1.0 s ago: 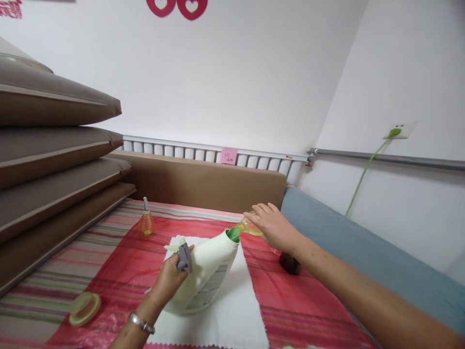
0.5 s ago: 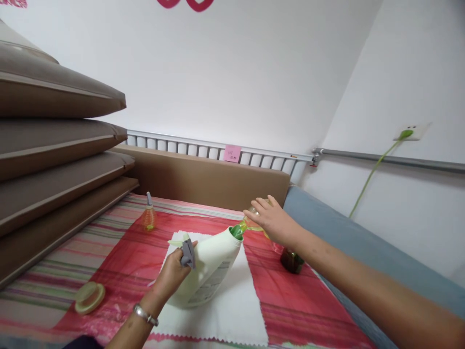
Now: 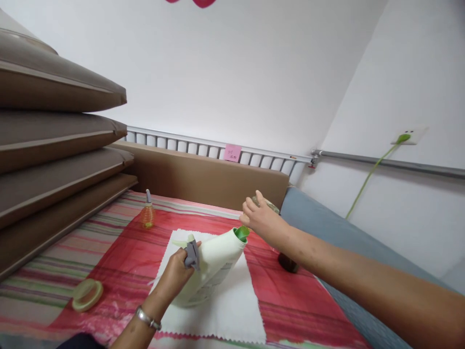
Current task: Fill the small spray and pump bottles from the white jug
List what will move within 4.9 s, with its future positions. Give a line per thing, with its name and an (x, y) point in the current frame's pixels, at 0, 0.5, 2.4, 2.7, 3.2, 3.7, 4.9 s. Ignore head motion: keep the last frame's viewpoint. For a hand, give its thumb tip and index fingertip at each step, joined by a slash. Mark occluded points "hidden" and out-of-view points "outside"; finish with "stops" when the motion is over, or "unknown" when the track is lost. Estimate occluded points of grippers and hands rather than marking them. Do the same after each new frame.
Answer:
white detergent jug: (211, 267) (207, 266) (210, 239) stops
yellow translucent spray bottle: (262, 212) (250, 208) (215, 334) (212, 330) (213, 322) (211, 320) (196, 315)
grey trigger spray head with tube: (191, 253) (187, 254) (149, 237) (155, 243) (186, 267) (170, 262) (160, 267)
left hand: (191, 266)/(198, 242) (187, 267)/(195, 244) (168, 232)/(169, 222) (172, 236)/(174, 226) (204, 274)/(214, 268) (196, 264)/(200, 259) (185, 261)/(186, 276)
right hand: (251, 223)/(244, 217) (250, 223)/(239, 215) outside/(214, 305) outside/(214, 299) (212, 347)/(209, 286) (213, 346)/(210, 293) (194, 343)/(210, 289)

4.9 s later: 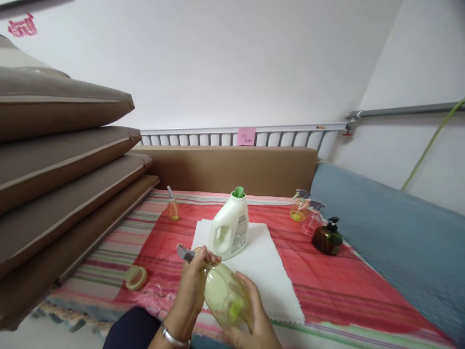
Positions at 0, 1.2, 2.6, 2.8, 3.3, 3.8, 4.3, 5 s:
left hand: (208, 248)/(211, 261) (205, 246)/(211, 253) (208, 250)/(215, 258) (208, 251)/(215, 258) (212, 254)/(216, 259) (210, 254)/(214, 259) (215, 252)/(218, 260) (217, 256)/(220, 263)
right hand: (226, 320)/(237, 273) (230, 311)/(238, 274) (249, 286)/(234, 279) (249, 294)/(242, 274) (244, 296)/(229, 283) (241, 294)/(236, 277) (242, 293)/(221, 292) (241, 294)/(218, 296)

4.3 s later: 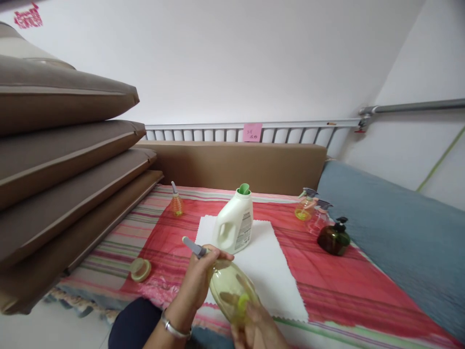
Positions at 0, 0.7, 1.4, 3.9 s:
yellow translucent spray bottle: (233, 294) (230, 297) (226, 292) (170, 217)
grey trigger spray head with tube: (193, 247) (196, 246) (185, 250) (165, 202)
black pump head with tube: (341, 223) (341, 223) (341, 223) (358, 204)
left hand: (220, 250)/(223, 257) (223, 253)/(225, 261) (216, 259)/(220, 266) unknown
right hand: (246, 290)/(225, 289) (246, 292)/(222, 293) (241, 306)/(218, 290) (339, 242)/(347, 237)

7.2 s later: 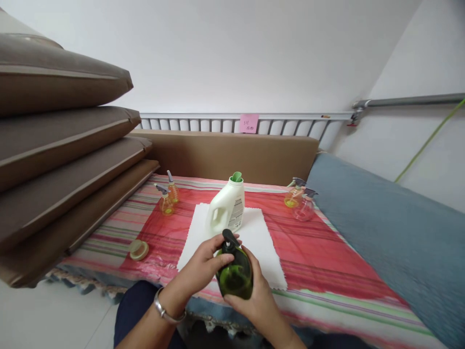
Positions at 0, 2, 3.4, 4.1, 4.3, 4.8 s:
white detergent jug: (227, 207) (227, 220) (234, 229) (235, 229) stops
dark green pump bottle: (235, 274) (307, 259) (293, 194) (292, 192) (291, 191) (285, 193)
black pump head with tube: (230, 240) (208, 218) (219, 224) (222, 224) stops
left hand: (238, 257)/(239, 238) (213, 219)/(213, 213) (219, 229)/(225, 211) (220, 229)/(227, 211) stops
right hand: (229, 292)/(242, 247) (303, 263)/(315, 233) (305, 205)/(283, 181) (308, 197)/(279, 181) (308, 195)/(277, 181) (296, 196)/(273, 187)

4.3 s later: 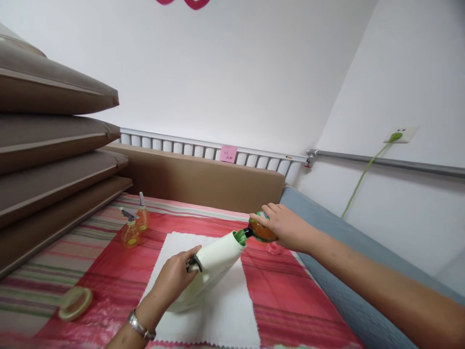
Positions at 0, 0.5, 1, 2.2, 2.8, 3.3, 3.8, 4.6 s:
white detergent jug: (208, 270) (210, 270) (210, 274) (198, 245) stops
dark green pump bottle: (263, 227) (258, 229) (264, 225) hidden outside (193, 333) (193, 333) (194, 338)
black pump head with tube: (194, 263) (196, 264) (198, 269) (175, 242) (124, 247) (174, 278) (175, 278) (179, 278)
left hand: (192, 269)/(201, 246) (192, 272)/(203, 248) (193, 277)/(203, 256) (185, 246)/(182, 245) (135, 232)/(141, 234) (184, 265)/(197, 273) (185, 290)/(185, 277) (189, 305)/(195, 279)
right hand: (278, 232)/(251, 216) (268, 233)/(247, 222) (240, 248)/(228, 240) unknown

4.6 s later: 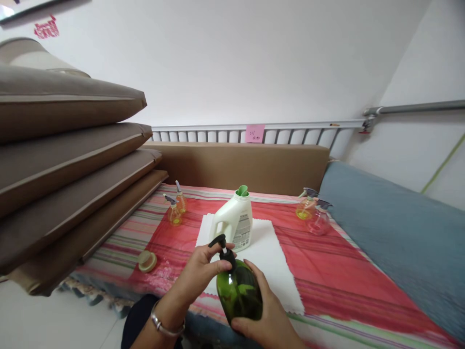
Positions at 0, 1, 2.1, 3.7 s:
dark green pump bottle: (239, 293) (237, 290) (231, 284) (166, 232)
black pump head with tube: (221, 245) (221, 244) (213, 245) (160, 217)
left hand: (233, 265)/(235, 247) (229, 264)/(229, 237) (227, 263)/(218, 245) (171, 217)/(165, 215)
right hand: (240, 322)/(244, 262) (237, 319)/(242, 259) (227, 309)/(237, 255) (234, 268)/(236, 259)

